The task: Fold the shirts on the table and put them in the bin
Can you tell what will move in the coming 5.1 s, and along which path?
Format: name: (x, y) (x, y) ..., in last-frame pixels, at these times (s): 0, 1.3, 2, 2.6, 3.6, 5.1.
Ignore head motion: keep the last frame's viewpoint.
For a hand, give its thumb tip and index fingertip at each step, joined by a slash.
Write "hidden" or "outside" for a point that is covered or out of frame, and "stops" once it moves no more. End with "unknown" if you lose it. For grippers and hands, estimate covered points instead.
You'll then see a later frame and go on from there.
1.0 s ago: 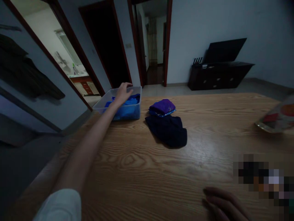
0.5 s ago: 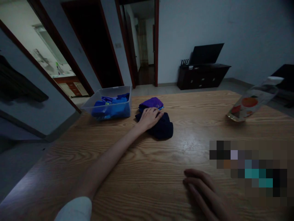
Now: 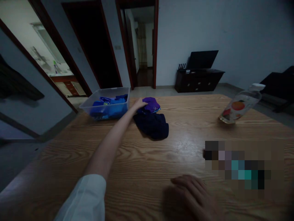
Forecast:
purple T-shirt: (150, 104) (148, 149) (153, 156) (143, 159) (146, 153) (135, 163)
left hand: (150, 100)/(149, 99) (146, 145)/(148, 134) (146, 163)/(148, 159) (126, 147)/(122, 146) (148, 175)/(150, 174) (86, 156)/(84, 149)
right hand: (180, 202)/(170, 190) (158, 153)/(154, 141) (168, 156)/(163, 150) (162, 184)/(154, 170) outside/(141, 206) (178, 163)/(170, 153)

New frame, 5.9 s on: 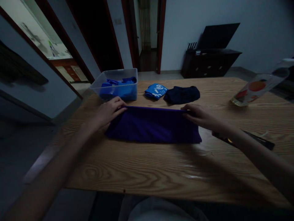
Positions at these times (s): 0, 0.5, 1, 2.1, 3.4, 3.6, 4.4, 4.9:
purple T-shirt: (154, 125) (165, 98) (156, 145) (156, 147) (149, 147) (151, 146) (150, 145) (154, 142)
left hand: (126, 108)/(126, 108) (125, 103)/(125, 101) (125, 136)/(125, 133) (140, 112)/(137, 115) (136, 116)/(134, 108) (135, 117)/(136, 108) unknown
right hand: (183, 114)/(183, 114) (213, 92)/(197, 91) (190, 141)/(186, 140) (164, 111)/(165, 112) (171, 117)/(171, 109) (174, 129)/(170, 116) (204, 175)/(190, 160) (210, 162)/(200, 159)

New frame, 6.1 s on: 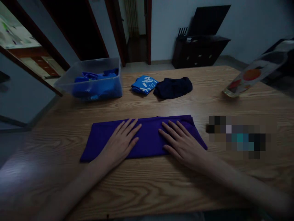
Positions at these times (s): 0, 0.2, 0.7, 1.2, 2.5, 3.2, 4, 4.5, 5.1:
purple T-shirt: (146, 137) (144, 139) (145, 138) (146, 139) (163, 108) (163, 149) (167, 144) (167, 143) (171, 150)
left hand: (135, 137)/(139, 124) (145, 143)/(148, 127) (148, 126)/(146, 118) (158, 130)/(154, 130) (159, 134)/(162, 126) (151, 147)/(140, 135) (162, 157)/(164, 136) (163, 182)/(165, 149) (154, 154)/(157, 149)
right hand: (164, 147)/(158, 131) (165, 145)/(159, 129) (164, 202)/(152, 183) (167, 172)/(158, 160) (193, 112)/(181, 123) (175, 141)/(171, 138) (178, 185)/(169, 152) (187, 169)/(174, 161) (192, 169)/(188, 142)

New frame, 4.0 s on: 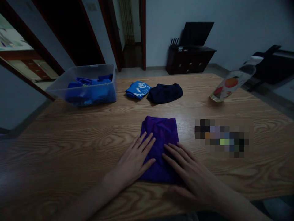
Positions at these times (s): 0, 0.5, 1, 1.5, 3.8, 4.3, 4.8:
purple T-shirt: (160, 147) (160, 146) (163, 153) (160, 151) (87, 77) stops
blue T-shirt with white print: (138, 90) (138, 90) (138, 90) (138, 90) (138, 84) (138, 93) (149, 125)
left hand: (155, 160)/(156, 139) (155, 185)/(157, 152) (146, 157)/(149, 152) (148, 153)/(152, 139) (137, 87)/(137, 81) (135, 100)/(135, 98) (149, 133)/(151, 123)
right hand: (169, 187)/(161, 155) (178, 171)/(165, 163) (181, 170)/(178, 145) (171, 147)/(167, 135) unknown

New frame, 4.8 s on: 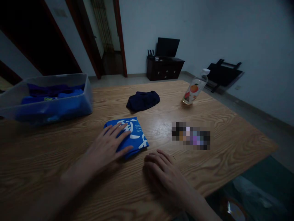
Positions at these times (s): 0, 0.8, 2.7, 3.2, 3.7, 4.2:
blue T-shirt with white print: (127, 136) (132, 138) (133, 159) (145, 172) (142, 169) (134, 169)
left hand: (129, 144)/(130, 132) (122, 146)/(133, 134) (127, 138)/(134, 141) (134, 155)/(149, 152) (130, 169)/(127, 150) (101, 160)/(108, 151)
right hand: (152, 173)/(144, 167) (151, 166)/(144, 149) (157, 161)/(151, 157) (153, 156)/(158, 137) (146, 151)/(153, 133) (160, 148)/(157, 146)

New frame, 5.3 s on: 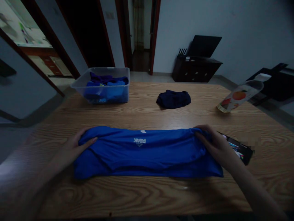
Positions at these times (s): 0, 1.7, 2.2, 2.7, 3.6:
blue T-shirt with white print: (147, 152) (138, 149) (138, 149) (140, 152) (138, 150)
right hand: (195, 132)/(194, 130) (173, 165)/(168, 160) (172, 166)/(167, 160) (174, 164)/(172, 165) (175, 164)/(171, 162)

